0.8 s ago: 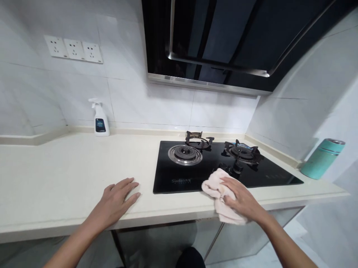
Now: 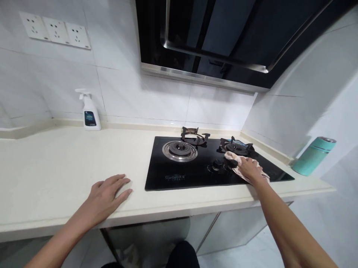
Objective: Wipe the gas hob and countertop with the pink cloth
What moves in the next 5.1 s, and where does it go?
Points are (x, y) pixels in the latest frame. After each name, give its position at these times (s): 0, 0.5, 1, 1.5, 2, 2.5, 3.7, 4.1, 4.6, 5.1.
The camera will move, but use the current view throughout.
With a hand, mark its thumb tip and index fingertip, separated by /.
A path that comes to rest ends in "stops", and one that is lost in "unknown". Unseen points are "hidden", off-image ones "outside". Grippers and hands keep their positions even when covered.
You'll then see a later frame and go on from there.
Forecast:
pink cloth: (245, 167) (237, 194) (144, 211) (249, 196) (244, 197) (149, 210) (108, 225) (19, 236) (138, 220) (81, 228)
left hand: (128, 191)/(129, 182) (129, 190)/(131, 182) (127, 188)/(131, 181) (130, 189)/(130, 180) (134, 190)/(134, 183) (128, 192)/(130, 178) (118, 237)/(112, 203) (31, 244)/(29, 208) (150, 230)/(143, 197) (85, 213)/(89, 196)
right hand: (239, 162)/(240, 161) (229, 192)/(233, 191) (144, 222)/(136, 214) (251, 207)/(249, 193) (245, 206)/(241, 192) (137, 229)/(136, 206) (192, 186)/(190, 183) (190, 189)/(187, 186) (189, 189)/(188, 184) (186, 191)/(187, 184)

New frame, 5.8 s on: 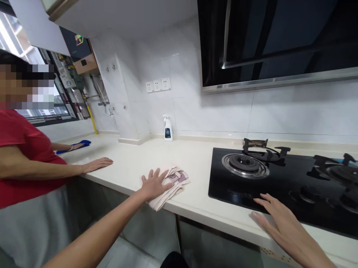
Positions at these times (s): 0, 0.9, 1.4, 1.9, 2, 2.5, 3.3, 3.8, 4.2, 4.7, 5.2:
pink cloth: (167, 187) (205, 155) (191, 195) (198, 157) (208, 153) (216, 158) (247, 198) (254, 193) (274, 175) (254, 192) (317, 227)
left hand: (173, 183)/(168, 171) (215, 151)/(208, 150) (198, 194)/(198, 179) (198, 152)/(197, 151) (207, 147)/(205, 147) (226, 157)/(223, 152) (263, 218)/(266, 195) (187, 186)/(190, 183) (188, 187)/(189, 183) stops

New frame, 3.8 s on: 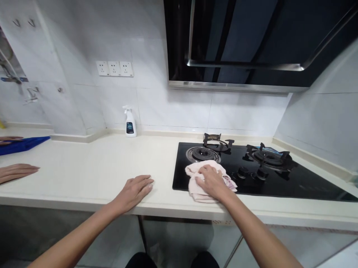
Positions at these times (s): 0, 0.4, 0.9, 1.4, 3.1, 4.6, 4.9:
pink cloth: (209, 181) (223, 163) (209, 180) (246, 196) hidden (256, 192) (271, 191)
right hand: (197, 177)/(198, 174) (218, 157)/(219, 154) (193, 179)/(198, 171) (238, 196)/(236, 187) unknown

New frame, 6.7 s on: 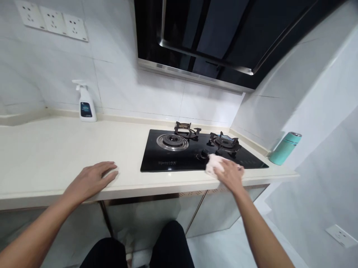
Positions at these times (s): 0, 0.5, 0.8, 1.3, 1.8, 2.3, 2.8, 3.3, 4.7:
pink cloth: (222, 167) (199, 174) (134, 179) (143, 188) (162, 182) (138, 189) (48, 195) (163, 190) (165, 191)
left hand: (117, 172)/(116, 169) (118, 172)/(118, 169) (117, 171)/(118, 170) (126, 180)/(128, 169) (176, 202)/(171, 173) (137, 212)/(130, 178) (24, 225)/(37, 181) (169, 207)/(167, 181) (173, 202)/(171, 178)
right hand: (216, 167)/(217, 164) (193, 177)/(196, 175) (121, 190)/(131, 183) (143, 200)/(142, 174) (188, 168)/(187, 166) (187, 171)/(188, 171) (185, 172)/(186, 169) (186, 172)/(186, 170) (186, 167)/(184, 168)

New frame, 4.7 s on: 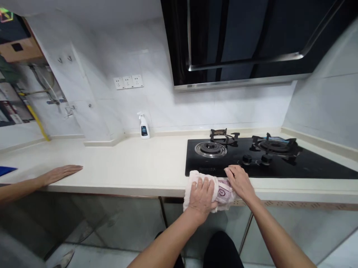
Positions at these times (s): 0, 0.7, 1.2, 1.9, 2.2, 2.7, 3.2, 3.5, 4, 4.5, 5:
pink cloth: (209, 193) (204, 190) (277, 192) (236, 191) (211, 189) (309, 189) (278, 183) (241, 180) (218, 171) (199, 180) (214, 171)
left hand: (218, 204)/(213, 181) (180, 171)/(180, 169) (182, 172)/(179, 172) (184, 172)/(181, 169) (182, 172)/(180, 170) (184, 172)/(181, 171) (185, 172)/(181, 172) (185, 173)/(182, 172) (186, 172)/(182, 168) (180, 169)/(179, 165) (181, 169)/(180, 168)
right hand: (227, 169)/(225, 171) (186, 199)/(189, 177) (263, 196)/(264, 182) (216, 195)/(222, 178) (196, 199)/(198, 180) (305, 173)/(301, 177) (259, 168)/(263, 167) (227, 168)/(227, 164) (202, 160)/(205, 157) (184, 176)/(181, 172) (208, 150)/(206, 153)

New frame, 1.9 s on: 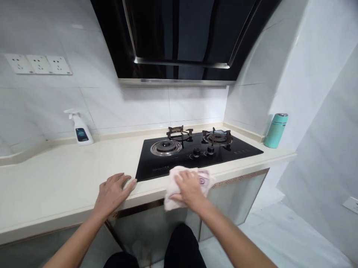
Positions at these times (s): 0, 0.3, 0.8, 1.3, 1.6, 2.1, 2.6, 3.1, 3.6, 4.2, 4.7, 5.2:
pink cloth: (187, 187) (164, 193) (236, 171) (219, 171) (192, 175) (173, 171) (151, 186) (166, 173) (177, 167) (150, 159) (163, 162) (179, 165)
right hand: (169, 197)/(175, 178) (147, 208)/(150, 186) (233, 159)/(232, 162) (206, 161)/(209, 159) (180, 166)/(181, 162) (157, 163)/(161, 159) (133, 186)/(130, 182) (158, 152)/(159, 155) (171, 165)/(172, 157) (144, 159)/(145, 151) unknown

